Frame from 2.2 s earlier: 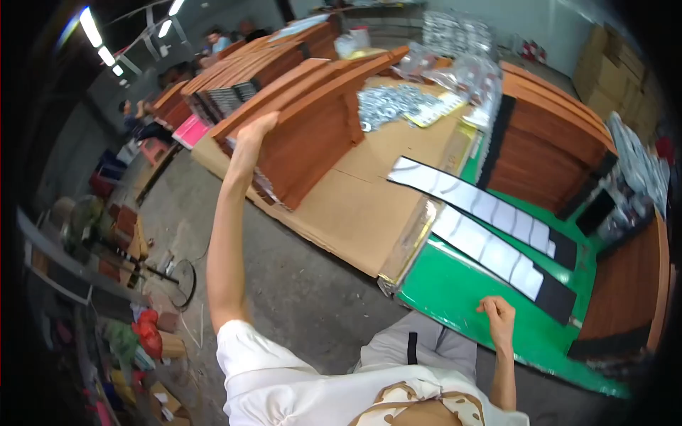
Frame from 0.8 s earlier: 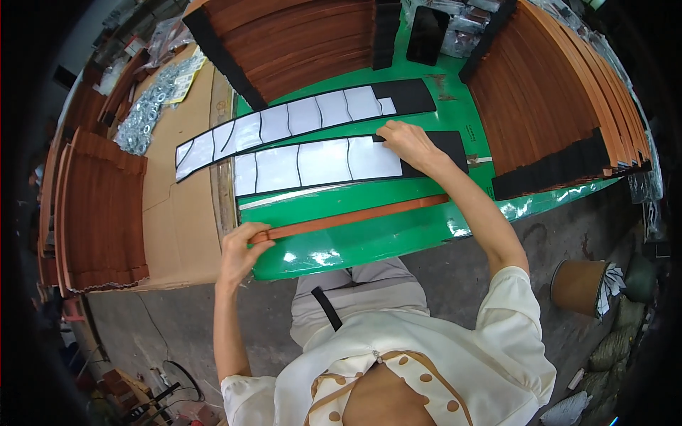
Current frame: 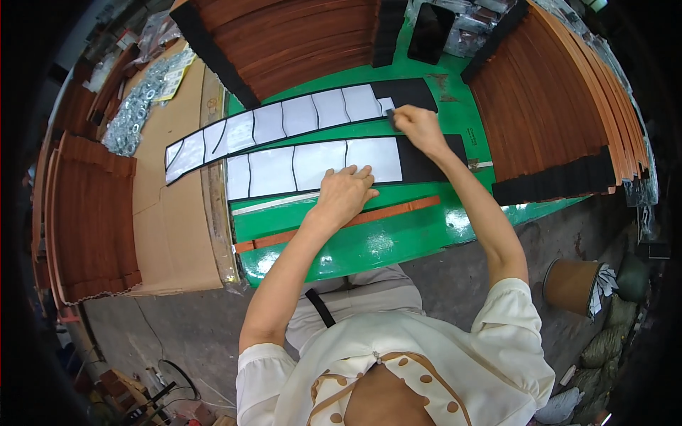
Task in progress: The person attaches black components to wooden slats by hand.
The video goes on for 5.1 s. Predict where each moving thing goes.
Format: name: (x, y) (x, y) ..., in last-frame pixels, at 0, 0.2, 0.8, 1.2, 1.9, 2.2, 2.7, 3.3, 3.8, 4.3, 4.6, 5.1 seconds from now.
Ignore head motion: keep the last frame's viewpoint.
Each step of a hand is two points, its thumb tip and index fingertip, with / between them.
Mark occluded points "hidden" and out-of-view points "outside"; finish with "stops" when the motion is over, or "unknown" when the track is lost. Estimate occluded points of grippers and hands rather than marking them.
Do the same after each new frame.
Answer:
reddish-brown wooden slat: (345, 222) (345, 222) (345, 222) (343, 223) (338, 223) (336, 223) (339, 222) (339, 221) (339, 224) (345, 230) (348, 235) (347, 228)
small black adhesive pad: (392, 118) (404, 144) (417, 251) (435, 204) (413, 204) (413, 203) (414, 203) (421, 201) (420, 204) (438, 203) (442, 207) (437, 205)
left hand: (373, 195)/(367, 182) (367, 172)/(366, 164) (408, 257)/(408, 244) (404, 214)/(400, 193) (408, 213)/(400, 200) (407, 212)/(400, 200) (408, 210)/(405, 199) (408, 208)/(406, 200) (406, 213)/(421, 201) (419, 218)/(431, 206) (426, 228)/(437, 209) (381, 142)/(373, 125)
right hand: (398, 117)/(396, 120) (409, 137)/(406, 143) (417, 259)/(415, 242) (440, 211)/(439, 197) (424, 208)/(420, 194) (424, 207)/(420, 195) (424, 207)/(421, 194) (434, 203)/(432, 191) (420, 198)/(422, 189) (413, 125)/(406, 120) (392, 105)/(387, 99) (389, 105)/(386, 99)

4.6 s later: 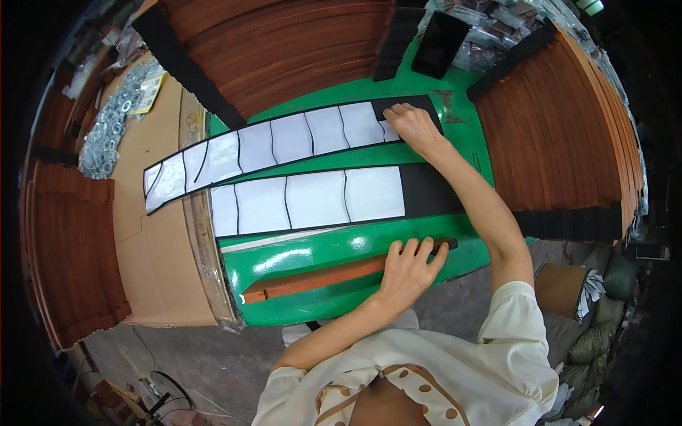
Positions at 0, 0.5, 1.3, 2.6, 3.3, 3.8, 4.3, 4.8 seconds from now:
reddish-brown wooden slat: (350, 272) (349, 267) (349, 267) (352, 263) (347, 263) (344, 262) (346, 238) (347, 232)
small black adhesive pad: (386, 114) (384, 112) (325, 303) (265, 285) (267, 285) (264, 292) hidden hidden
left hand: (430, 263)/(443, 244) (382, 163)/(374, 144) (322, 311)/(316, 299) (265, 291)/(253, 277) (260, 287)/(259, 281) (242, 296)/(246, 285) (270, 296)/(262, 289) (61, 306)/(46, 305)
right hand: (395, 123)/(390, 116) (392, 122)/(389, 115) (344, 302)/(330, 294) unknown

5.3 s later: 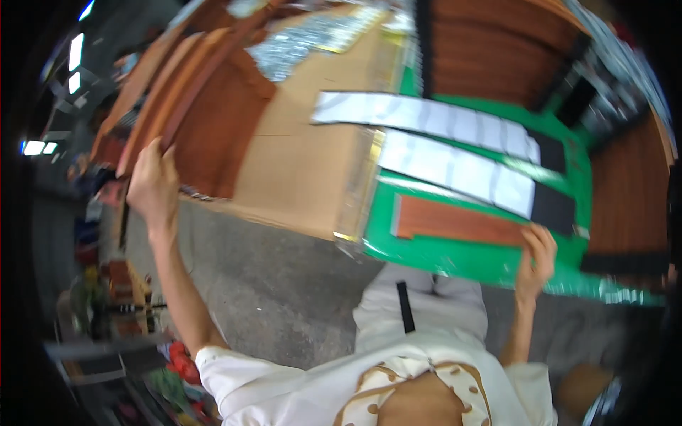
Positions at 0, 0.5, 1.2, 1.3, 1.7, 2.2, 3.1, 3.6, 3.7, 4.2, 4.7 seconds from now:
reddish-brown wooden slat: (465, 224) (486, 221) stops
reddish-brown wooden slat: (208, 70) (485, 236) (495, 233) (495, 233) (495, 233) (495, 233) (483, 235) (483, 236) (488, 234) (482, 232) (480, 231)
small black adhesive pad: hidden hidden (536, 134) (536, 134) (526, 134) (536, 137) (560, 243) (454, 237) (435, 227) (409, 220) (406, 221)
left hand: (168, 147)/(159, 137) (422, 244)/(426, 231) (483, 199)/(495, 173) (494, 187)/(503, 167) (500, 182)/(506, 160) (528, 138)/(517, 133) (530, 244)/(543, 228) (397, 229)/(383, 204) (400, 228)/(393, 208) (406, 226)/(404, 212) (407, 225)/(404, 212)
right hand: (527, 246)/(525, 233) (508, 249)/(511, 236) (546, 168)/(546, 158) (539, 153)/(537, 146) (527, 145)/(527, 142) (538, 140)/(535, 135) (556, 250)/(558, 238) (454, 248)/(453, 231) (437, 240)/(436, 223) (423, 230)/(418, 214) (422, 232)/(417, 217)

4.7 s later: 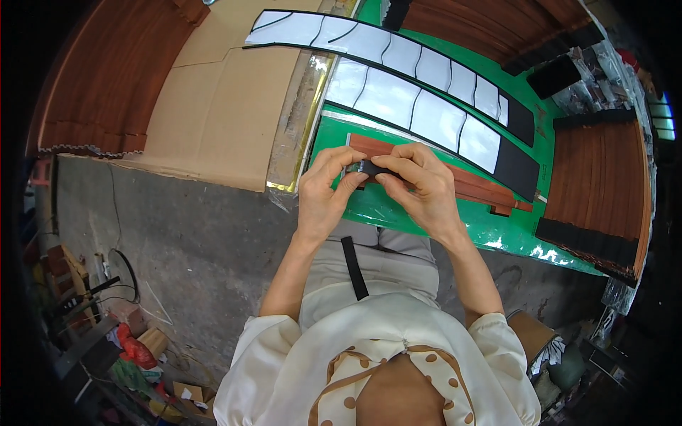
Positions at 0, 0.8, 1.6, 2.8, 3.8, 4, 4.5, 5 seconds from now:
small black adhesive pad: hidden hidden hidden (509, 173) (509, 173) (509, 177) (513, 176) (569, 172)
left hand: (362, 172)/(360, 155) (362, 173)/(365, 156) (362, 171)/(365, 154) (346, 172)/(355, 155) (457, 161)/(471, 165) (459, 163)/(472, 166) (458, 158)/(468, 159) (461, 158)/(475, 155)
right hand: (382, 181)/(379, 163) (387, 181)/(389, 158) (391, 175)/(391, 158) (425, 190)/(428, 172) (490, 178)/(481, 170) (489, 179)/(481, 170) (495, 185)/(488, 171) (547, 164)/(547, 162)

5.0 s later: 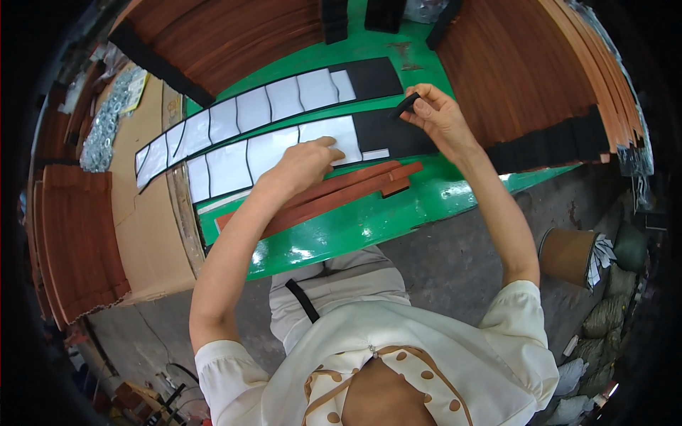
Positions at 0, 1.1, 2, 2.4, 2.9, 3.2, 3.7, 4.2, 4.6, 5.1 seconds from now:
reddish-brown wooden slat: (318, 203) (318, 203) (314, 205) (318, 203) (320, 204) (319, 202) (319, 202) (324, 201) (314, 201) (300, 215)
small black adhesive pad: (407, 103) (422, 234) (407, 173) (409, 172) (413, 170) (416, 167) (415, 163) (418, 166) (410, 167) (405, 175)
left hand: (323, 165)/(338, 150) (398, 240)/(397, 221) (388, 183)/(383, 170) (390, 182)/(387, 169) (389, 179)/(387, 167) (386, 180)/(394, 167) (387, 180)/(398, 167) unknown
right hand: (407, 105)/(408, 102) (419, 231)/(418, 218) (411, 176)/(404, 164) (410, 177)/(403, 162) (417, 174)/(412, 156) (412, 173)/(409, 158) (418, 176)/(411, 156) (417, 173)/(413, 157) (419, 157)/(418, 156) (426, 149)/(423, 140)

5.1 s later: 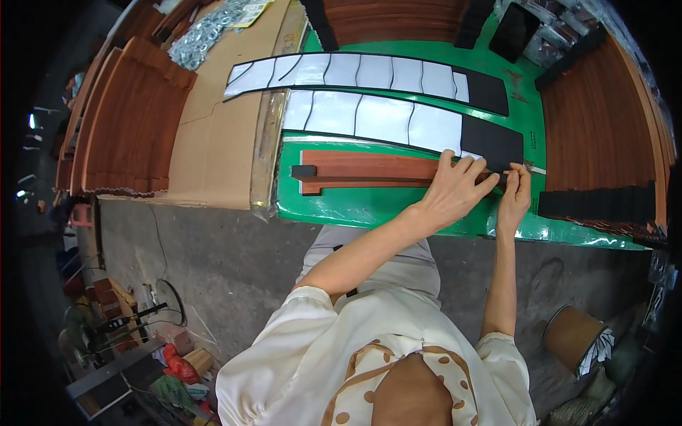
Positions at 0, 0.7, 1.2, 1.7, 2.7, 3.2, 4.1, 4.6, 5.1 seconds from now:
reddish-brown wooden slat: (400, 177) (403, 159) (412, 165) (402, 163) (400, 159) (393, 162) stops
reddish-brown wooden slat: hidden hidden (89, 129) (99, 117) (76, 123) (303, 127) (399, 169) stops
left hand: (478, 188)/(494, 174) (302, 178)/(299, 169) (156, 160)/(142, 148) (103, 175)/(88, 179) (62, 168)/(57, 173) (194, 173)/(178, 157) (306, 197)/(305, 186) (302, 188)/(299, 174) (289, 165)/(287, 158)
right hand: (513, 172)/(512, 163) (505, 182)/(505, 172) (524, 183)/(527, 173) (491, 168)/(485, 166) (473, 184)/(469, 184) (515, 156)/(499, 133) (491, 183)/(491, 169) (491, 200)/(498, 179) (501, 179)/(503, 171)

